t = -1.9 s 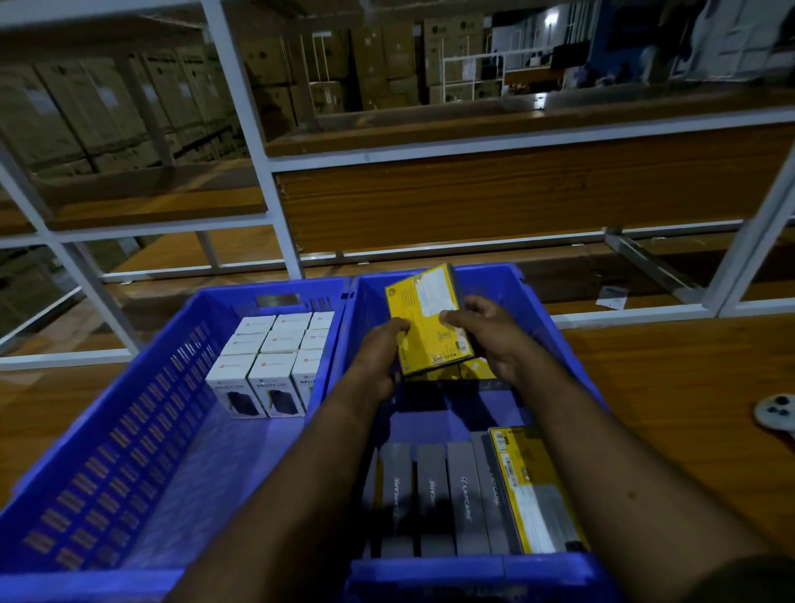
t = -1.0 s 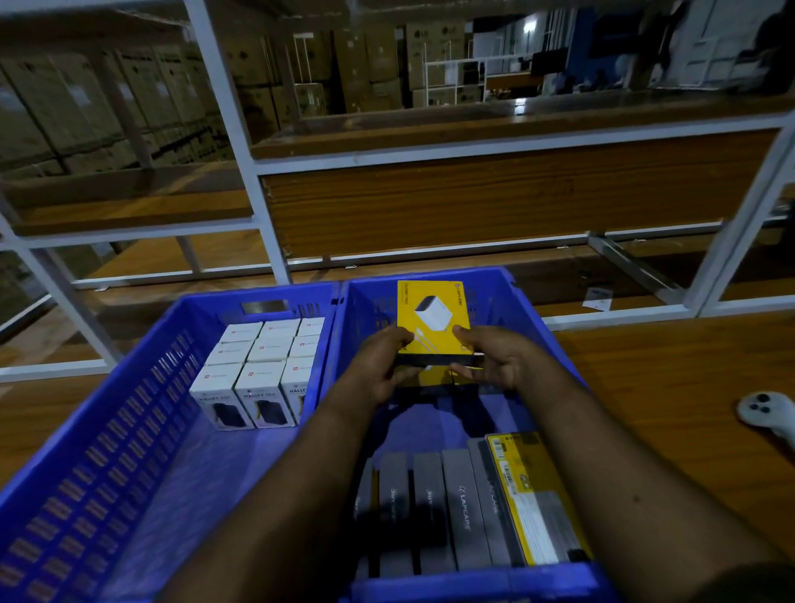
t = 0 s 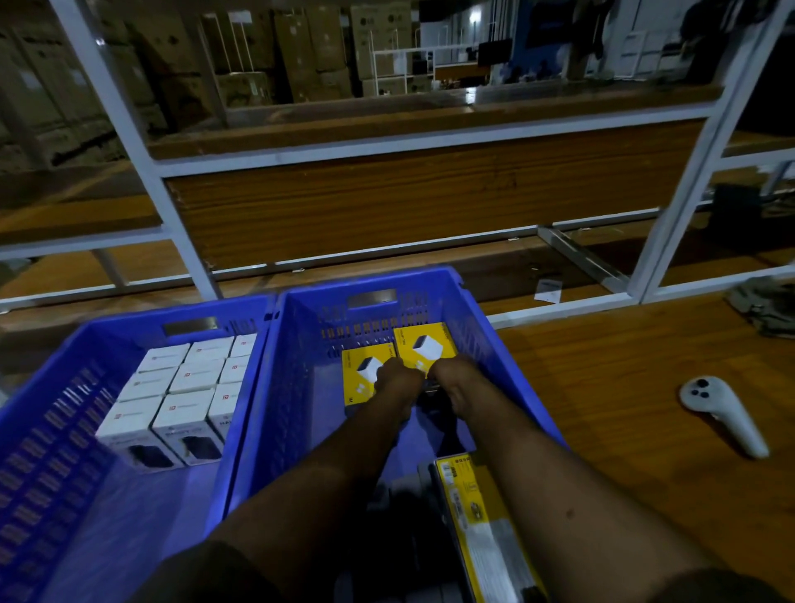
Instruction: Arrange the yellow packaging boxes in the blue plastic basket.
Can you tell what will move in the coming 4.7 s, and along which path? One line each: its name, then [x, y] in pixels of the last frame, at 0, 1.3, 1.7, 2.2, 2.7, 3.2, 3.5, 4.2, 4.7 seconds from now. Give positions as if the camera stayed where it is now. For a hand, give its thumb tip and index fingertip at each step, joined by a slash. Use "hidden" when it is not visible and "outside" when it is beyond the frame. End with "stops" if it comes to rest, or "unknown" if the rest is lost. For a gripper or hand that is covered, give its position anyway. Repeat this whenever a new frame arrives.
yellow charger box with grey sides: [425, 349] [418, 369] [430, 360] stops
yellow charger box with grey sides: [487, 528] [490, 535] [436, 504] [376, 401] [391, 382] [366, 384] [372, 365] [386, 348] [376, 373]
left hand: [422, 382]/[409, 377] [490, 494]/[477, 468] [432, 418]/[430, 419] [343, 357]/[352, 372] [353, 371]/[358, 371] [343, 360]/[358, 374] [351, 383]/[352, 372] [335, 337]/[343, 356] [372, 374]/[373, 386]
right hand: [430, 377]/[430, 371] [425, 381]/[429, 391] [438, 336]/[429, 336] [384, 364]/[377, 370] [393, 343]/[396, 354] [389, 367]/[377, 341] [401, 364]/[396, 356] [411, 351]/[412, 348] [375, 381]/[375, 399]

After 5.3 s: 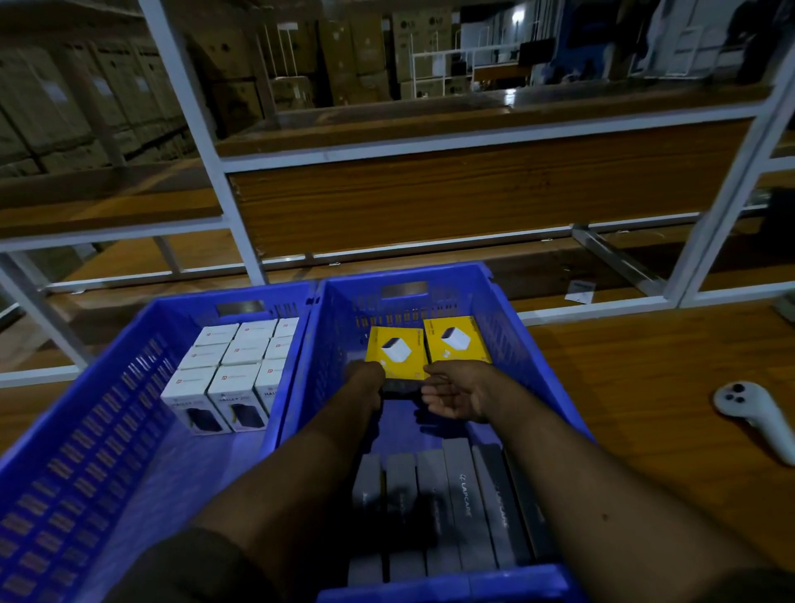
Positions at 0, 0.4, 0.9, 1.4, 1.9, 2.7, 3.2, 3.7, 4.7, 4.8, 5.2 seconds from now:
yellow charger box with grey sides: [366, 516] [366, 516] [366, 516] [365, 526] [381, 516] [404, 393] [374, 358] [377, 354] [402, 331] [409, 333] [414, 364]
left hand: [378, 369]/[374, 364] [391, 371]/[379, 362] [409, 369]/[391, 374] [371, 364]/[376, 366] [379, 374]/[380, 388] [382, 364]/[385, 379] [350, 340]/[370, 350] [318, 315]/[373, 326] [390, 350]/[396, 326] [395, 350]/[401, 333] [401, 322]/[347, 309]
right hand: [420, 370]/[422, 386] [427, 361]/[428, 374] [413, 395]/[424, 399] [331, 495]/[344, 473] [361, 454]/[372, 452] [429, 348]/[437, 353] [406, 308]/[373, 328] [379, 346]/[384, 329] [441, 332]/[435, 338] [427, 339]/[426, 346] [424, 342]/[429, 336]

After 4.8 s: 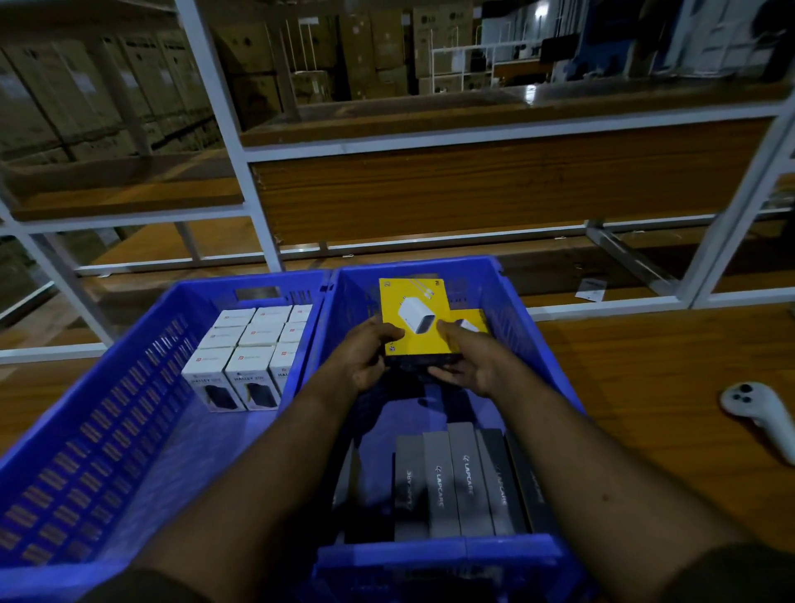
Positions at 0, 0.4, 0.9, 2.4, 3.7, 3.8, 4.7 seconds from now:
yellow charger box with grey sides: [417, 320] [421, 349] [423, 339] [467, 392] [476, 403] stops
yellow charger box with grey sides: [410, 486] [410, 486] [410, 486] [410, 486] [392, 494] [392, 498] [414, 375]
left hand: [403, 336]/[411, 321] [411, 309]/[358, 296] [405, 324]/[410, 340] [454, 414]/[442, 425] [406, 359]/[405, 360] [407, 359]/[407, 365] [413, 340]/[420, 353]
right hand: [435, 327]/[434, 334] [432, 329]/[437, 324] [447, 323]/[456, 334] [474, 417]/[470, 413] [359, 455]/[393, 456] [355, 462]/[390, 454] [441, 330]/[445, 343]

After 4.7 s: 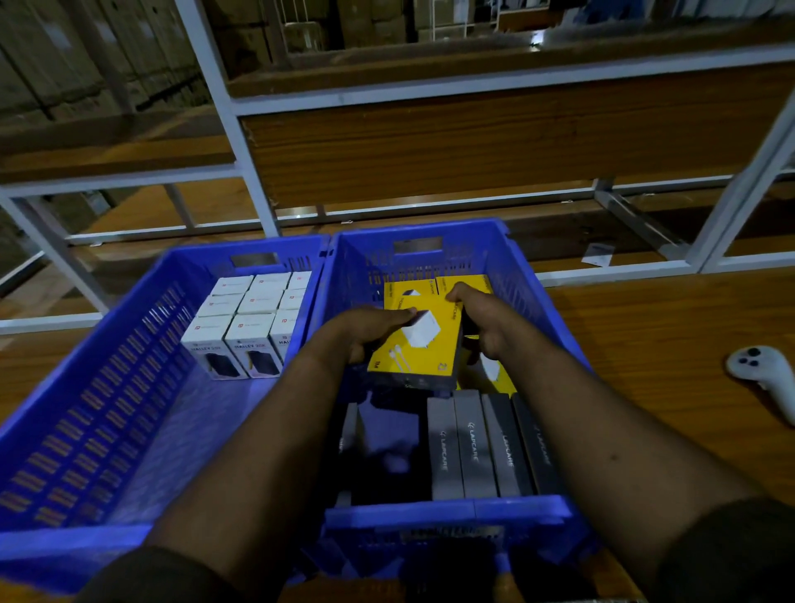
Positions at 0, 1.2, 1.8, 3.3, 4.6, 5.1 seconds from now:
yellow charger box with grey sides: [419, 341] [437, 298] [426, 318] [430, 297] [422, 369] [423, 377]
left hand: [417, 305]/[424, 319] [402, 285]/[413, 319] [406, 312]/[416, 321] [405, 305]/[399, 321] [409, 395]/[387, 373] [400, 361]/[388, 341]
right hand: [446, 295]/[450, 308] [451, 262]/[456, 258] [427, 284]/[427, 274] [438, 305]/[445, 304] [454, 395]/[458, 391] [413, 380]/[446, 386]

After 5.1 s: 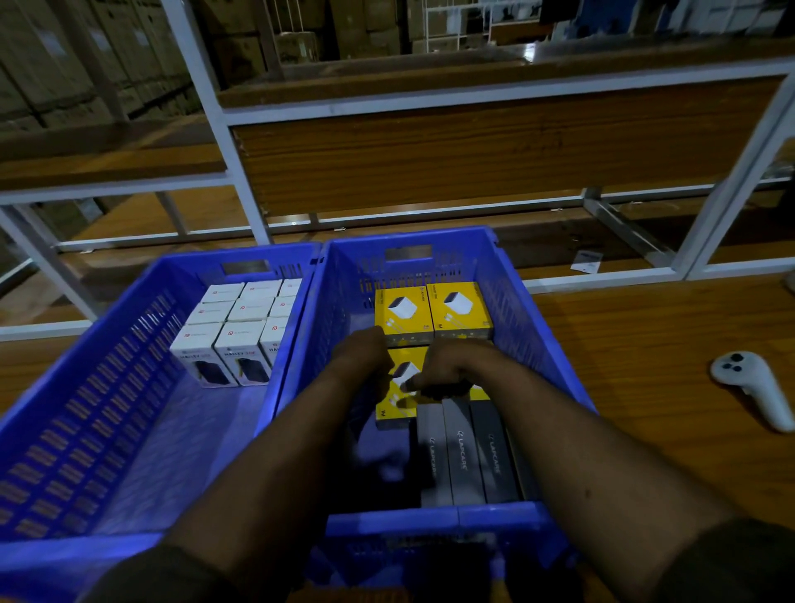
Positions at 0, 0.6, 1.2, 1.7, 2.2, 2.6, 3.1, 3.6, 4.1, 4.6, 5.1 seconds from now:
yellow charger box with grey sides: [432, 453] [415, 465] [414, 397] [416, 340] [403, 313] [408, 306] [424, 326] [422, 299] [458, 361] [460, 364] [467, 364]
left hand: [389, 368]/[378, 349] [399, 357]/[383, 336] [403, 321]/[390, 343] [401, 310]/[403, 327] [385, 300]/[399, 313] [395, 310]/[401, 308] [403, 316]/[411, 306] [398, 290]/[404, 298] [436, 339]/[426, 345] [447, 372]/[446, 377] [438, 375]/[439, 366]
right hand: [401, 387]/[434, 393] [376, 442]/[392, 419] [424, 326]/[423, 339] [436, 305]/[434, 313] [432, 323]/[418, 286] [442, 297]/[435, 299] [439, 290]/[440, 294] [443, 309]/[442, 299] [454, 343]/[457, 332] [450, 371]/[455, 381] [457, 382]/[459, 377]

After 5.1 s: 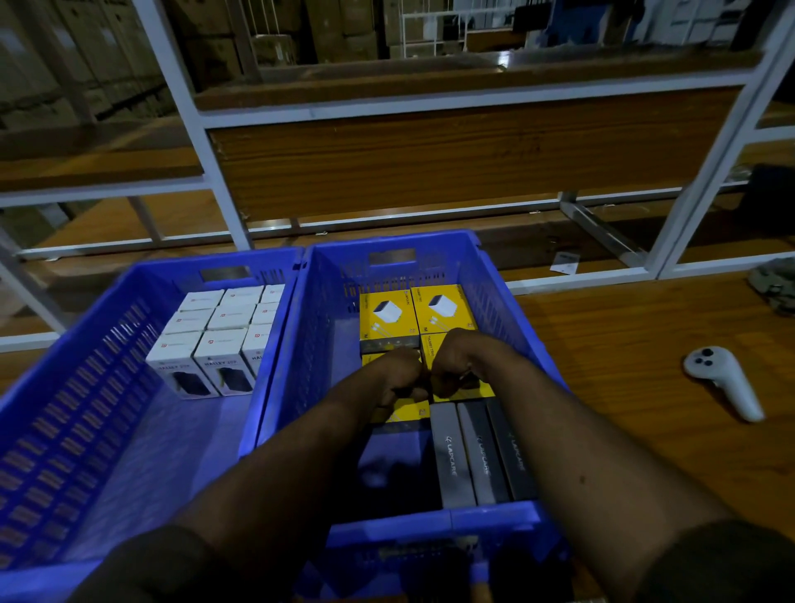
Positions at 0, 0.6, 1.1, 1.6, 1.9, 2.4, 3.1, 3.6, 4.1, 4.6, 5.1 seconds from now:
yellow charger box with grey sides: [457, 368] [460, 386] stops
yellow charger box with grey sides: [451, 455] [445, 462] [397, 443] [395, 371] [391, 326] [389, 319] [393, 303] [378, 308] [389, 361] [387, 373] [392, 377]
left hand: [425, 379]/[426, 369] [395, 344]/[395, 348] [385, 341]/[387, 350] [389, 333]/[377, 349] [361, 301]/[374, 307] [363, 316]/[373, 320] [350, 285]/[361, 297] [354, 297]/[354, 307] [374, 339]/[377, 348] [379, 356]/[378, 360] [394, 371]/[385, 385]
right hand: [445, 385]/[447, 379] [392, 433]/[424, 419] [394, 400]/[390, 399] [422, 321]/[416, 317] [395, 332]/[396, 325] [420, 316]/[418, 288] [417, 297]/[418, 297] [413, 296]/[415, 303] [392, 360]/[396, 363] [404, 405]/[427, 409] [412, 414]/[436, 400]

